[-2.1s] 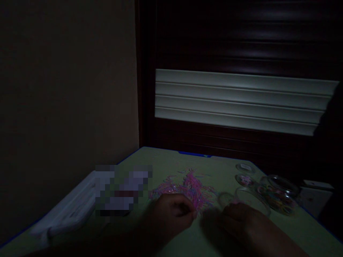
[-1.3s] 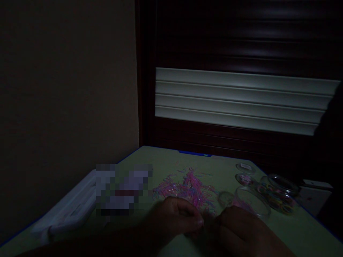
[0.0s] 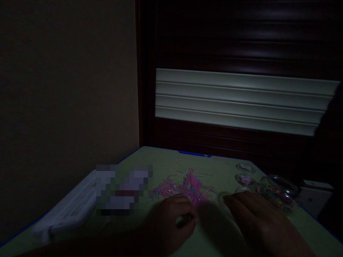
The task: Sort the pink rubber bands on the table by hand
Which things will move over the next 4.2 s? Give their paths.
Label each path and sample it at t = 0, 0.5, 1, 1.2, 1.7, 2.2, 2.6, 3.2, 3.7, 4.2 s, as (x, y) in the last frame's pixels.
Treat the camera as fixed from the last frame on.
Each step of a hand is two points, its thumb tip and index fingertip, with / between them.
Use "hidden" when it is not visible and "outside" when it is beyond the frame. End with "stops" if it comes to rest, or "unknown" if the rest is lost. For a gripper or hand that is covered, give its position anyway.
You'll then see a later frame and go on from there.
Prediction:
pink rubber band: (226, 200) (244, 190) hidden hidden hidden hidden hidden hidden hidden hidden
pink rubber band: hidden hidden hidden hidden hidden hidden hidden hidden (193, 209) (206, 220)
left hand: (194, 222)/(198, 225) (194, 231)/(197, 237) (194, 231)/(197, 236) (194, 230)/(197, 235) (187, 209)/(186, 217) (187, 204)/(187, 208) (188, 204)/(186, 210) (191, 209)/(193, 214) (191, 209)/(195, 215) (199, 222)/(202, 228)
right hand: (242, 212)/(224, 206) (262, 204)/(245, 196) (251, 199)/(238, 190) (236, 208)/(229, 212) (221, 228)/(217, 234) (222, 233)/(218, 234) (223, 231)/(217, 235) (223, 227)/(219, 231) (224, 225)/(220, 231) (220, 221)/(213, 223)

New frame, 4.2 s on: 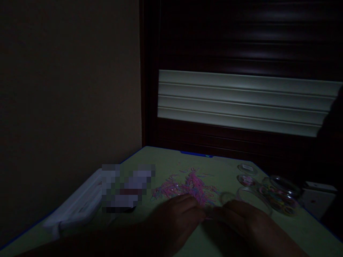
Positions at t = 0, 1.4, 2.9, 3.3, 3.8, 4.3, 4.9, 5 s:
pink rubber band: (208, 218) (232, 196) hidden hidden hidden hidden hidden hidden
left hand: (201, 221)/(205, 227) (197, 220)/(196, 225) (193, 214)/(192, 218) (193, 215)/(192, 218) (193, 218)/(194, 218) (195, 214)/(194, 217) stops
right hand: (222, 221)/(215, 222) (253, 212)/(231, 201) (259, 208)/(237, 194) (245, 213)/(228, 213) (237, 216)/(226, 222) (236, 217)/(224, 220) (236, 217)/(226, 222) (238, 219)/(225, 221)

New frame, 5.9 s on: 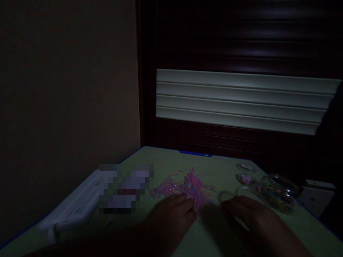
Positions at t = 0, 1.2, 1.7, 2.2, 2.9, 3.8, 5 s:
pink rubber band: (196, 209) (200, 213) (208, 221) (210, 221) (248, 188) (247, 191) hidden
left hand: (192, 217)/(191, 219) (195, 215)/(199, 221) (197, 223)/(201, 225) (199, 225)/(201, 228) (194, 227)/(197, 232) (194, 226)/(198, 231) (187, 211)/(189, 215)
right hand: (231, 215)/(223, 220) (227, 225)/(217, 226) (220, 228)/(215, 235) (224, 229)/(214, 234) (267, 205)/(246, 187) (263, 206)/(245, 196) (224, 225)/(221, 232)

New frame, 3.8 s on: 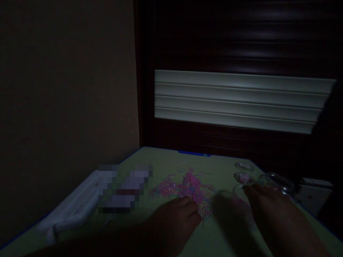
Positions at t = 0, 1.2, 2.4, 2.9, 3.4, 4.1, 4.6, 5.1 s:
pink rubber band: hidden hidden hidden hidden hidden hidden (195, 207) (204, 215)
left hand: (193, 225)/(196, 229) (186, 210)/(187, 214) (190, 208)/(189, 213) (189, 208)/(190, 210) (191, 208)/(190, 213) (193, 211)/(192, 215) (192, 207)/(195, 210) (196, 215)/(198, 219)
right hand: (260, 204)/(242, 194) (223, 223)/(219, 230) (224, 225)/(221, 233) (223, 224)/(220, 232) (223, 225)/(218, 231) (223, 224)/(220, 232) (223, 226)/(221, 234) (218, 223)/(214, 224)

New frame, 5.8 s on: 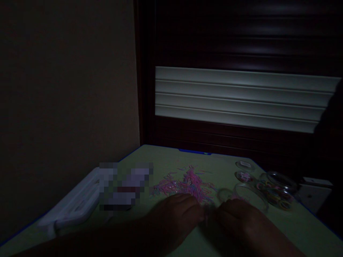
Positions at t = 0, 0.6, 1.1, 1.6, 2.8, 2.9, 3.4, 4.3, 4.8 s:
pink rubber band: (207, 220) (205, 221) (204, 224) (204, 223) (249, 186) (249, 186) (250, 187) (248, 189) hidden
left hand: (201, 220)/(200, 225) (204, 223)/(207, 213) (201, 223)/(203, 226) (200, 224)/(199, 227) (196, 220)/(195, 225) (196, 220)/(195, 224) (196, 220)/(195, 225) (196, 220)/(195, 224) (197, 219)/(197, 222)
right hand: (215, 220)/(214, 225) (226, 222)/(217, 227) (215, 226)/(214, 231) (217, 223)/(217, 230) (268, 201)/(250, 189) (270, 203)/(251, 191) (270, 203)/(249, 191) (270, 206)/(247, 190) (242, 199)/(229, 196)

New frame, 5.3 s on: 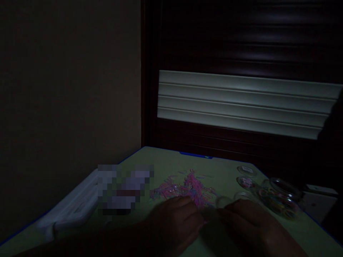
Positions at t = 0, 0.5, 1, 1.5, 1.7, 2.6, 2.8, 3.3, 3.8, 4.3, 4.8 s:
pink rubber band: (206, 222) (207, 228) (209, 230) (217, 221) (218, 214) (248, 196) (249, 195) hidden hidden hidden hidden
left hand: (202, 224)/(200, 229) (203, 229)/(199, 237) (203, 231)/(197, 238) (202, 231)/(196, 238) (201, 231)/(196, 237) (201, 229)/(196, 236) (200, 229)/(195, 237) (198, 224)/(195, 231) (193, 224)/(195, 226) (189, 219)/(188, 225) (192, 222)/(189, 226)
right hand: (229, 222)/(224, 228) (221, 227)/(220, 237) (213, 229)/(218, 239) (227, 225)/(221, 234) (235, 223)/(222, 228) (269, 211)/(248, 197) (269, 210)/(249, 197) (244, 217)/(231, 218) (229, 228)/(223, 237) (230, 231)/(226, 242) (228, 227)/(226, 241)

